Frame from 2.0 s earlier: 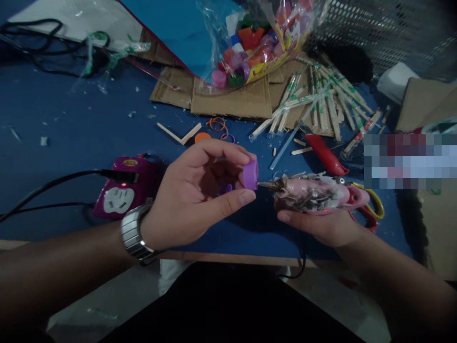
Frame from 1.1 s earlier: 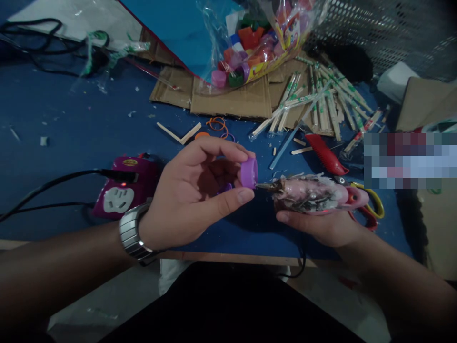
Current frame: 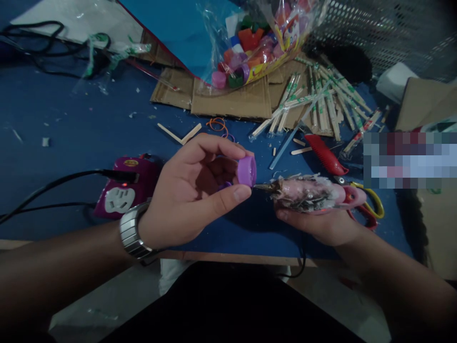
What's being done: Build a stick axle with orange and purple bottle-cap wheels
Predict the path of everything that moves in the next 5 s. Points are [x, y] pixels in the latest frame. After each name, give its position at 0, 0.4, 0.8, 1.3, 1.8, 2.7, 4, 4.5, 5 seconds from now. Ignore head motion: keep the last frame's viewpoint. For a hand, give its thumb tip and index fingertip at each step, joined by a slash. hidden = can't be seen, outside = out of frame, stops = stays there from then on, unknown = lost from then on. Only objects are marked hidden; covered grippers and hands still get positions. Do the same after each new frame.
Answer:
left hand: [256, 199]/[244, 161] [254, 198]/[246, 159] [258, 200]/[245, 161] [253, 196]/[246, 158] [249, 194]/[244, 156] [243, 197]/[247, 154] [245, 199]/[245, 153] [253, 199]/[243, 153] [255, 202]/[240, 155]

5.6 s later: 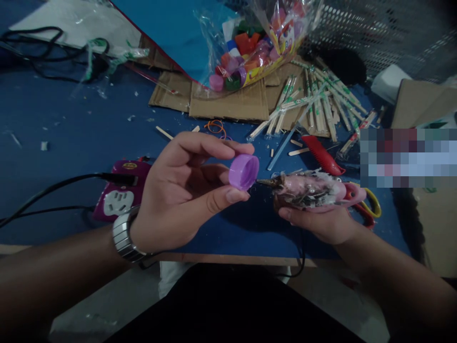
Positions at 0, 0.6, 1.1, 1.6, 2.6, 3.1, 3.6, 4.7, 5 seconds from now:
purple bottle cap: [244, 172] [245, 174] [243, 170] [244, 171] [244, 174] [244, 175] [245, 176] [247, 177] [251, 179]
pink hot glue gun: [312, 191] [313, 191] [313, 190] [315, 189] [314, 190] [315, 190] [316, 189] [335, 161] [341, 152]
left hand: [250, 203]/[237, 157] [250, 205]/[238, 160] [252, 200]/[236, 155] [253, 204]/[236, 157] [250, 207]/[235, 159] [252, 207]/[238, 160] [253, 206]/[239, 162] [253, 201]/[235, 165] [253, 202]/[241, 167]

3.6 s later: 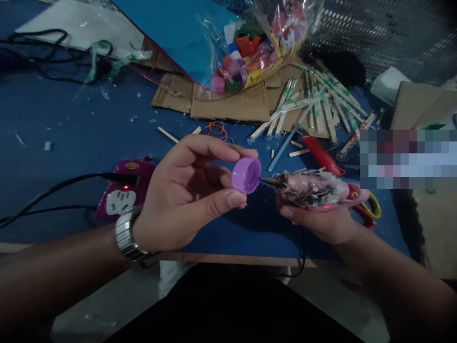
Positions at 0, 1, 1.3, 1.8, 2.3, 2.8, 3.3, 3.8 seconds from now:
purple bottle cap: [246, 176] [249, 177] [253, 179] [272, 229] [277, 243] [275, 254] [263, 257] [249, 215]
pink hot glue gun: [316, 190] [334, 162] [340, 153] [296, 170] [283, 172] [284, 177] [276, 168] [265, 142]
translucent glue stick: [286, 145] [286, 145] [286, 145] [286, 145] [286, 145] [286, 145] [286, 145] [341, 156]
left hand: [255, 206]/[241, 163] [254, 201]/[237, 166] [255, 201]/[243, 167] [268, 252]/[273, 211] [274, 270]/[282, 231] [268, 284]/[284, 243] [249, 290]/[267, 232] [237, 239]/[245, 182]

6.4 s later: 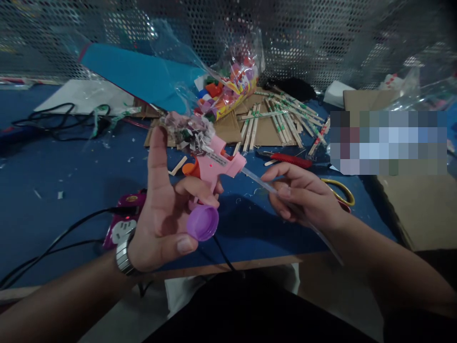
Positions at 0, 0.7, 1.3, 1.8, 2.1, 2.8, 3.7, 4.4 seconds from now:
purple bottle cap: [203, 223] [201, 227] [214, 244] [213, 242] [212, 237] [216, 243] stops
pink hot glue gun: [206, 152] [210, 156] [219, 168] [220, 167] [219, 165] [222, 168] stops
translucent glue stick: [293, 207] [290, 202] [293, 211] [292, 209] [289, 213] [292, 217] [290, 222] [290, 222]
left hand: [200, 244]/[165, 131] [200, 249]/[210, 155] [209, 280]/[216, 168] [211, 275]/[221, 168] [211, 263]/[221, 166] [217, 271]/[224, 171] [219, 265]/[225, 171] [217, 266]/[223, 170]
right hand: [277, 189]/[264, 181] [276, 197]/[263, 182] [273, 197]/[259, 183] [271, 196]/[256, 183] [268, 190]/[254, 182] [259, 188]/[254, 194] [257, 187]/[258, 202] [255, 188]/[259, 201]

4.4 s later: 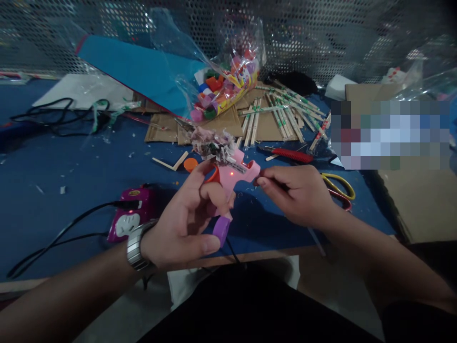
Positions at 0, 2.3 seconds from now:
purple bottle cap: [221, 232] [248, 236]
left hand: [221, 255]/[226, 163] [254, 266]/[254, 224]

